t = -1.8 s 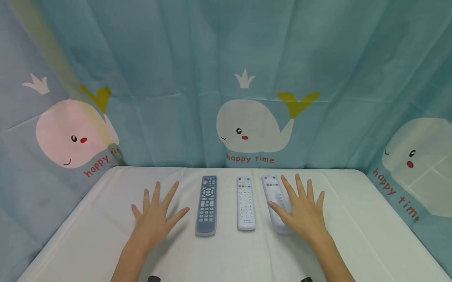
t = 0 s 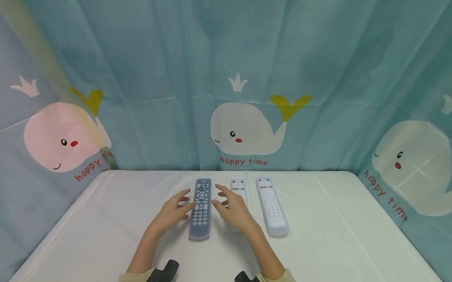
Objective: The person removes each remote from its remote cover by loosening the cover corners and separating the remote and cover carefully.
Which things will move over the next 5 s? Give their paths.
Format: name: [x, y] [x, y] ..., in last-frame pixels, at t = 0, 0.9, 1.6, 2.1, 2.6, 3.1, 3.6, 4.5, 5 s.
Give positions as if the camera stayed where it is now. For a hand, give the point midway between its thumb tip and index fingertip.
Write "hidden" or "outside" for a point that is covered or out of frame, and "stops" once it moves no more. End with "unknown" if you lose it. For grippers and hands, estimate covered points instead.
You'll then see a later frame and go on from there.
black remote control: [201, 208] [201, 208] [201, 209] [201, 208] [202, 203] [202, 203] [201, 201] [201, 196] [205, 197]
translucent silicone remote cover: [201, 210] [201, 210] [201, 209] [201, 209] [202, 204] [202, 203] [201, 202] [201, 196] [205, 196]
left hand: [188, 198] [189, 205] [189, 209] [189, 207] [189, 203] [189, 203] [188, 198] [186, 191] [191, 193]
right hand: [209, 196] [203, 204] [202, 209] [203, 209] [204, 205] [204, 204] [203, 201] [206, 188] [207, 190]

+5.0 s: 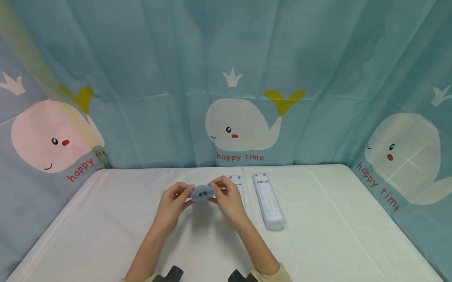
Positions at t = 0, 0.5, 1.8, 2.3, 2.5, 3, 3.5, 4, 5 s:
black remote control: [203, 193] [203, 201] [202, 210] [201, 209] [200, 209] [201, 212] [201, 213] [201, 215] [200, 217]
translucent silicone remote cover: [203, 193] [203, 202] [202, 211] [201, 210] [201, 211] [201, 213] [201, 216] stops

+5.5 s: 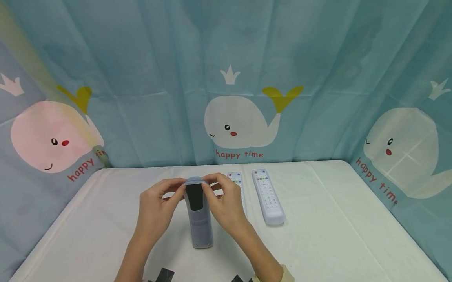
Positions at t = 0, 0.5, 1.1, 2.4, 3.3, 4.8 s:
left hand: [180, 186] [180, 185] [180, 186] [181, 188] [183, 186] [191, 195]

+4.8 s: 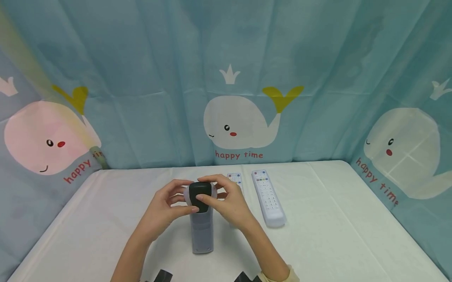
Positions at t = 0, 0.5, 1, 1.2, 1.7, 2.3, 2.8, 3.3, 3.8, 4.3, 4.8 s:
black remote control: [201, 218] [204, 217] [204, 214] [202, 214] [199, 212] [203, 202] [201, 202] [200, 200] [203, 197] stops
translucent silicone remote cover: [201, 221] [204, 219] [203, 216] [201, 215] [198, 214] [200, 204] [198, 204] [195, 202] [197, 200] stops
left hand: [190, 197] [192, 196] [196, 198] [194, 202] [190, 211] [186, 212] [180, 209] [173, 204] [168, 206] [166, 207] [167, 210]
right hand: [193, 189] [197, 187] [202, 182] [204, 181] [208, 179] [219, 172] [220, 175] [219, 179] [223, 176] stops

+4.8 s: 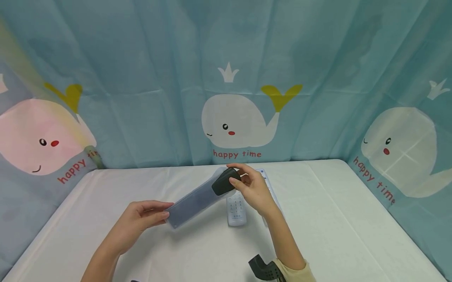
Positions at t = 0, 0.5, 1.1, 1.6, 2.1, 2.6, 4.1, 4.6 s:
black remote control: [203, 198] [203, 196] [205, 195] [206, 195] [209, 194] [210, 193] [215, 187] [223, 184]
right hand: [224, 174] [225, 173] [226, 173] [229, 173] [231, 172] [232, 170] [238, 165] [247, 159]

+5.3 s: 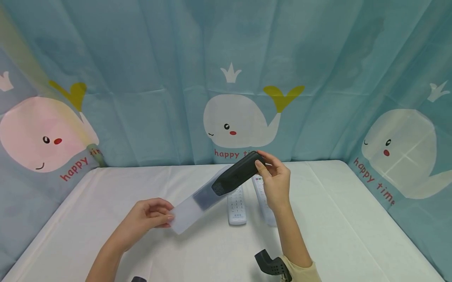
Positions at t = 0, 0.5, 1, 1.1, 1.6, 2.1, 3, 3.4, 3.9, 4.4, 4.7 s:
black remote control: [229, 181] [232, 179] [234, 179] [235, 178] [238, 176] [239, 178] [224, 185] [223, 185] [224, 183] [231, 178] [237, 175]
translucent silicone remote cover: [200, 202] [199, 204] [198, 204] [198, 204] [197, 204] [198, 210] [190, 222] [187, 221] [184, 222] [183, 222] [180, 222]
left hand: [168, 216] [166, 216] [164, 216] [164, 216] [163, 217] [173, 219] [186, 215] [183, 214] [180, 214] [176, 213] [174, 213]
right hand: [253, 158] [257, 157] [258, 157] [259, 157] [262, 156] [262, 156] [242, 161] [241, 163] [243, 163] [254, 159] [261, 156]

